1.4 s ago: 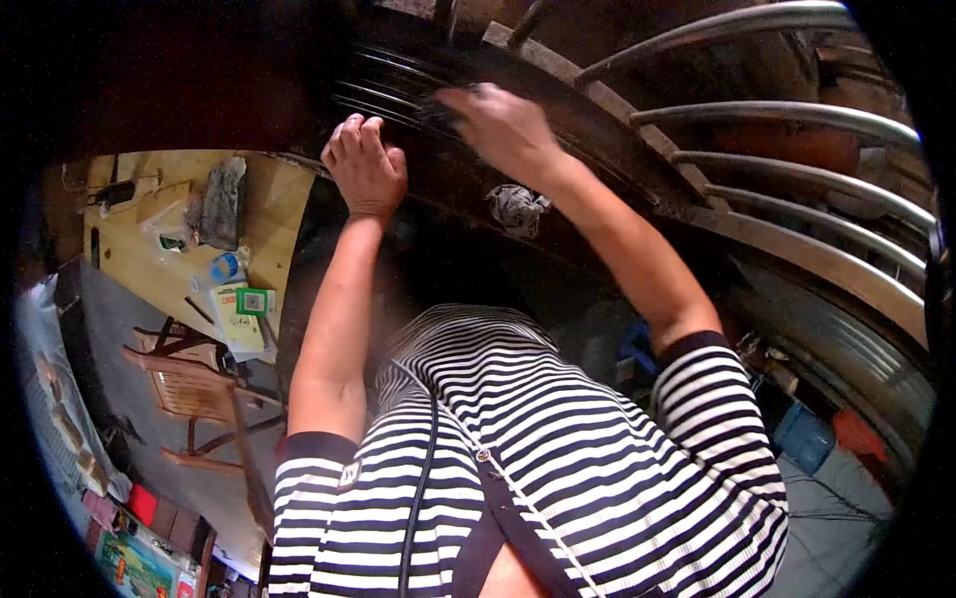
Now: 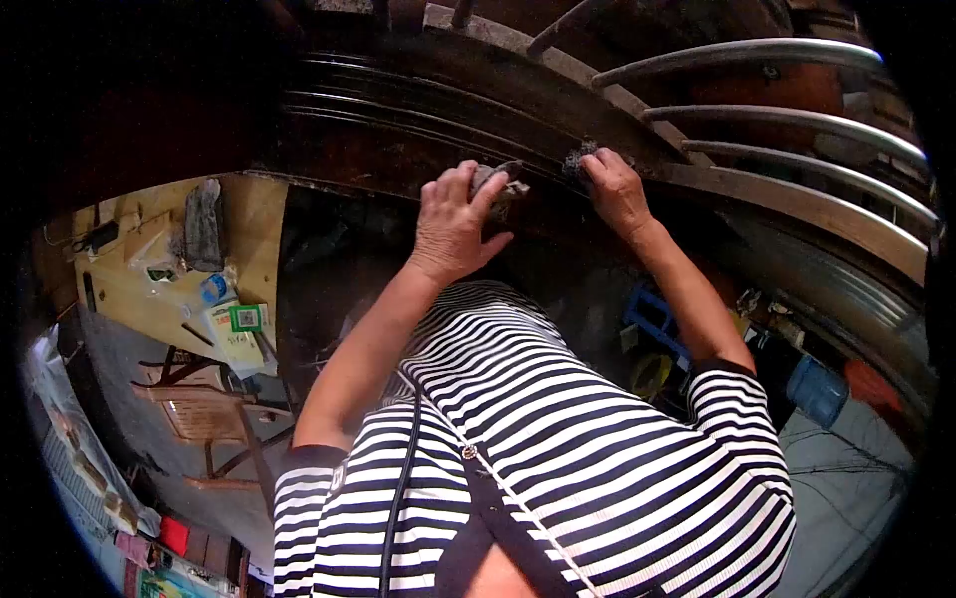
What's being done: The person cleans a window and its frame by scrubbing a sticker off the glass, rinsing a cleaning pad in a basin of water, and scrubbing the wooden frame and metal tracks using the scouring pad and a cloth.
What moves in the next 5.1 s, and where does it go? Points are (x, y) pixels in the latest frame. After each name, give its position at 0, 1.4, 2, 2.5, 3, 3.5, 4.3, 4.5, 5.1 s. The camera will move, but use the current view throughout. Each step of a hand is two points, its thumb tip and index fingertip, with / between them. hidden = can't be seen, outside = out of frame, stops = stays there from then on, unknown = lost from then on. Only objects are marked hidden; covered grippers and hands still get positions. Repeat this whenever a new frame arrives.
dark scouring pad: (583, 163) (459, 192) (316, 149) (352, 148) (328, 143) (337, 154) (319, 162) (258, 158) (331, 156)
crumpled gray cloth: (497, 191) (277, 304) (301, 311) (304, 304) (313, 302) (295, 294) (286, 283) (279, 284) (281, 274)
left hand: (490, 219)/(493, 176) (297, 305)/(271, 308) (320, 313)/(294, 318) (325, 306)/(298, 310) (331, 303)/(301, 307) (314, 298)/(290, 301) (304, 287)/(280, 289) (299, 287)/(273, 290) (298, 278)/(274, 280)
right hand: (597, 176)/(586, 163) (460, 197)/(436, 184) (360, 164)/(333, 160) (384, 162)/(360, 158) (340, 157)/(331, 152) (342, 162)/(328, 159) (325, 166)/(312, 164) (282, 160)/(274, 158) (327, 154)/(317, 151)

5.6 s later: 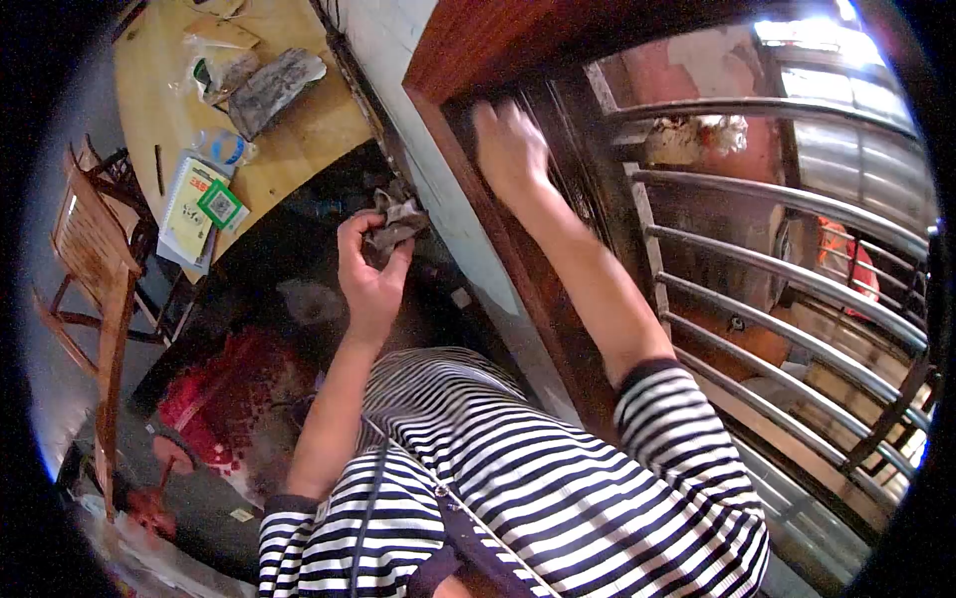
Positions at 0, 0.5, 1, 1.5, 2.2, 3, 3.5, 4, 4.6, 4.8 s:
dark scouring pad: (487, 117) (493, 116) (521, 187) (506, 174) (496, 163) (494, 143) (487, 115) (489, 122) (484, 110) (508, 167)
crumpled gray cloth: (397, 223) (402, 221) (408, 224) (401, 209) (399, 206) (404, 207) (257, 181) (368, 205) (340, 181) (361, 199)
left hand: (404, 242)/(381, 220) (410, 242)/(388, 221) (418, 241)/(394, 219) (408, 227)/(384, 206) (412, 229)/(385, 203) (414, 226)/(391, 202) (268, 191)/(250, 183) (363, 218)/(355, 204) (301, 190)/(327, 172) (328, 200)/(354, 184)
right hand: (490, 138)/(491, 128) (497, 144)/(495, 132) (525, 184)/(522, 165) (516, 173)/(511, 150) (507, 162)/(505, 153) (503, 141)/(502, 132) (492, 134)/(500, 111) (493, 141)/(500, 114) (488, 123)/(485, 104) (519, 168)/(512, 150)

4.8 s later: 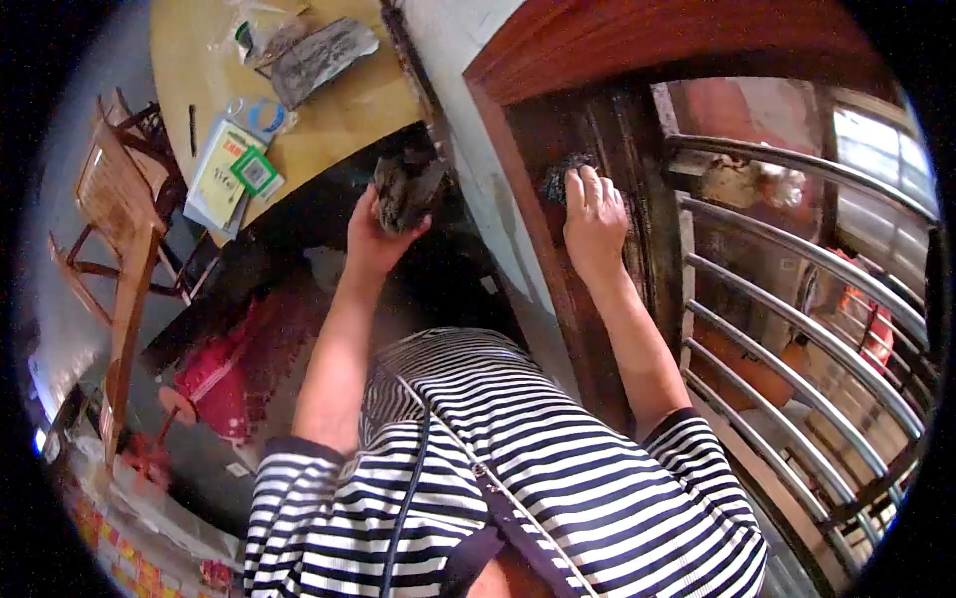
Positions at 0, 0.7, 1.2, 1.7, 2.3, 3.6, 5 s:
dark scouring pad: (565, 181) (570, 165) (579, 192) (581, 208) (565, 113) (549, 185) (501, 129)
crumpled gray cloth: (406, 190) (430, 237) (419, 237) (420, 244) (422, 244) (434, 227) (449, 237)
left hand: (371, 187)/(399, 173) (404, 235)/(424, 223) (394, 237)/(411, 225) (404, 245)/(414, 233) (410, 250)/(419, 235) (415, 221)/(428, 210) (427, 230)/(439, 222)
right hand: (575, 184)/(571, 164) (567, 175)/(568, 159) (583, 191)/(581, 168) (585, 216)/(586, 188) (558, 140)/(560, 121) (555, 192)/(550, 167) (521, 145)/(513, 122)

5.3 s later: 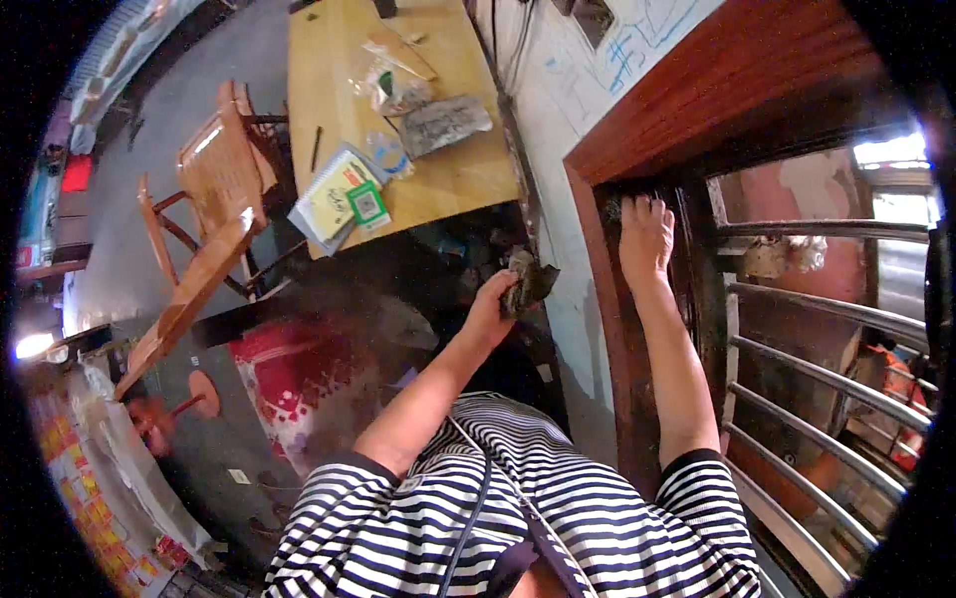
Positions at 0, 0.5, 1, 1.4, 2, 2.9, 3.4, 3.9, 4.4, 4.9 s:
dark scouring pad: (618, 209) (645, 388) (648, 492) (635, 312) (607, 479) (653, 470) (651, 467) (654, 442) (671, 397) (666, 410)
crumpled gray cloth: (527, 281) (549, 328) (569, 344) (617, 268) (648, 258) (632, 231) stops
left hand: (510, 275)/(523, 270) (535, 319)/(545, 312) (564, 332)/(573, 325) (611, 257)/(616, 250) (645, 266)/(655, 243) (625, 232)/(646, 231) (621, 229)/(646, 229) (620, 226)/(644, 226) (620, 224)/(644, 224) (619, 231)/(648, 231)
right hand: (630, 220)/(631, 205) (652, 395)/(659, 380) (638, 485)/(656, 482) (624, 313)/(642, 302) (614, 479)/(619, 482) (653, 446)/(648, 450) (654, 447)/(646, 450) (655, 434)/(646, 431) (667, 399)/(662, 402) (664, 404)/(659, 406)

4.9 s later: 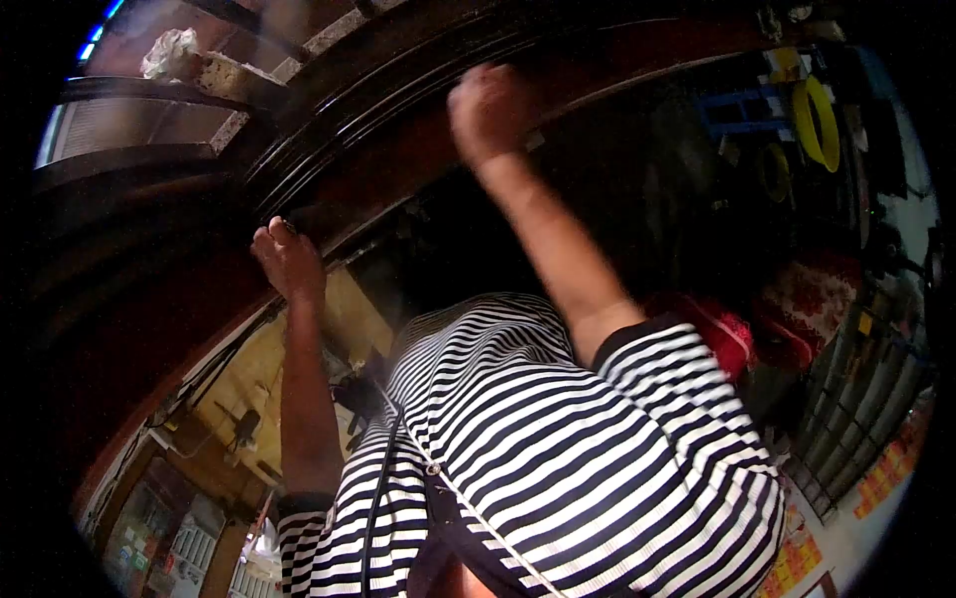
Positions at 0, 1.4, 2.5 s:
dark scouring pad: (471, 79) (601, 40) (456, 122)
crumpled gray cloth: (288, 230) (292, 228) (347, 283)
left hand: (296, 236)/(276, 219) (289, 238)/(280, 221) (348, 303)/(347, 289)
right hand: (463, 86)/(468, 91) (567, 44)/(571, 50) (436, 134)/(439, 127)

